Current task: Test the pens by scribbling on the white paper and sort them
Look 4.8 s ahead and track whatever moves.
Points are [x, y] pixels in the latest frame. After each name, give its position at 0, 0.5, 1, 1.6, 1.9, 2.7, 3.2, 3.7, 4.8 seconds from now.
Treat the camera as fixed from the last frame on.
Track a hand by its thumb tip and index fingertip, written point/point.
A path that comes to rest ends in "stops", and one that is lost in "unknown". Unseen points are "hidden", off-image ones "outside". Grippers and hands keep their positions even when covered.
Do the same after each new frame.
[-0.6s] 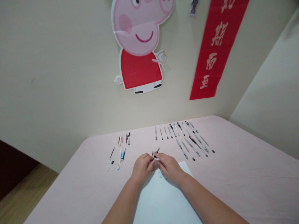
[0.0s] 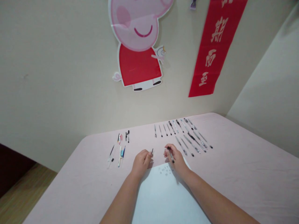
clear pen with black grip: [171, 156] [185, 165] [187, 165] [184, 169] [185, 169] [185, 168] [185, 167] [185, 168] [186, 171]
left hand: [150, 153]/[152, 159] [157, 159]/[157, 165] [175, 198]/[181, 190] [175, 195]/[178, 184] [174, 195]/[177, 184] [175, 196]/[178, 184] [175, 195]/[177, 184] [175, 196]/[177, 184] [153, 154]/[152, 152]
right hand: [166, 151]/[164, 148] [172, 168]/[172, 170] [176, 170]/[175, 171] [177, 174]/[174, 174] [177, 173]/[174, 174] [177, 173]/[175, 175] [177, 173]/[175, 175] [179, 174]/[176, 175] [176, 168]/[170, 167]

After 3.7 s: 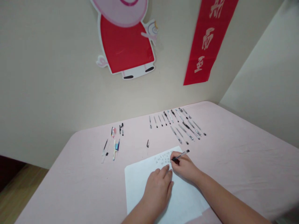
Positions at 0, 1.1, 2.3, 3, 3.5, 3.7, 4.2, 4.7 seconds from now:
clear pen with black grip: [180, 156] [182, 159] [178, 156] [176, 154] [176, 154] [176, 154] [175, 153] [172, 147]
clear pen cap with black clip: [148, 144] [148, 140] [160, 154] [162, 155] [162, 155] [162, 156] [161, 155] [159, 145]
left hand: [170, 182]/[173, 172] [148, 145]/[147, 143] [159, 157]/[163, 156] [160, 156]/[163, 157] [161, 156]/[165, 156] [162, 156]/[165, 157] [163, 155]/[164, 157] [155, 154]/[157, 145]
right hand: [174, 162]/[171, 164] [171, 157]/[166, 156] [172, 155]/[168, 153] [171, 155]/[170, 158] [171, 155]/[170, 157] [172, 155]/[171, 157] [171, 154]/[170, 156] [177, 147]/[174, 148]

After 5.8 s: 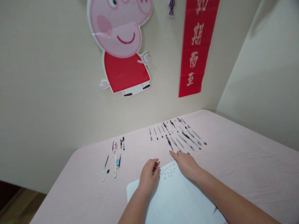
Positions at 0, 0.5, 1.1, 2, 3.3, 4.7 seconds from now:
white pen barrel: [115, 167] [115, 167] [115, 167] [115, 167] [140, 156] [140, 153]
light blue pen cap: [118, 162] [118, 162] [118, 162] [118, 162] [143, 161] [145, 159]
dark blue ink refill: [120, 161] [120, 161] [120, 161] [120, 161] [145, 157] [147, 157]
left hand: [157, 169]/[160, 161] [157, 168]/[160, 163] [158, 168]/[162, 167] [153, 164]/[156, 160] [144, 165]/[147, 154] [140, 162]/[139, 152]
right hand: [181, 159]/[171, 151] [171, 164]/[169, 165] [163, 169]/[161, 171] [160, 180]/[161, 184] stops

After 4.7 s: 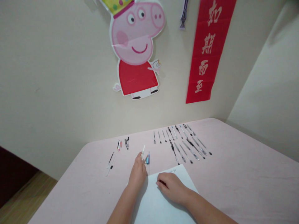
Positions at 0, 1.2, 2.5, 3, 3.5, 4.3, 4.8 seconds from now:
white pen barrel: [143, 154] [154, 165] [153, 166] [155, 166] [137, 156] [142, 156] [152, 160]
dark blue ink refill: [149, 159] [165, 164] [175, 158] hidden hidden hidden hidden
left hand: [142, 163]/[142, 153] [156, 170]/[156, 174] [149, 168]/[151, 172] [152, 169]/[155, 171] [139, 160]/[140, 157] [145, 162]/[144, 162] [159, 166]/[156, 166]
right hand: [159, 183]/[159, 188] [164, 163]/[161, 163] [174, 156]/[172, 159] [160, 170]/[157, 165] [160, 176]/[156, 172] [161, 175]/[156, 172] [162, 170]/[159, 166]

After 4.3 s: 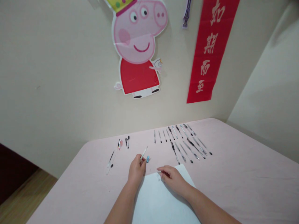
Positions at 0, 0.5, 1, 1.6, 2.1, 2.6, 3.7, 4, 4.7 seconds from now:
white pen barrel: [143, 155] [152, 159] [154, 162] [159, 162] [159, 164] stops
left hand: [145, 161]/[144, 161] [160, 165]/[156, 165] [159, 165]/[156, 169] [155, 166]/[156, 169] [156, 168]/[157, 170] [154, 168]/[156, 170] [153, 168]/[155, 170] [153, 168]/[155, 170] [158, 168]/[159, 167]
right hand: [161, 174]/[156, 171] [162, 169]/[159, 165] [163, 165]/[163, 168] [167, 160]/[167, 162] [164, 163]/[165, 165] [164, 164]/[167, 170] [164, 165]/[166, 171] stops

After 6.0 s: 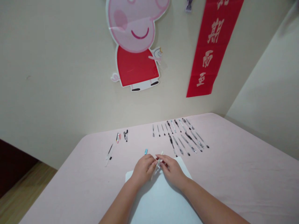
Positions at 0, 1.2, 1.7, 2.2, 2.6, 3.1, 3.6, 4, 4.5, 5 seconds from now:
white pen barrel: [159, 162] [166, 164] [168, 163] [167, 166] stops
left hand: [156, 161]/[158, 166] [147, 181]/[156, 180] stops
right hand: [162, 164]/[155, 157] [158, 171]/[157, 170] [160, 171]/[158, 170] [162, 175]/[160, 175] stops

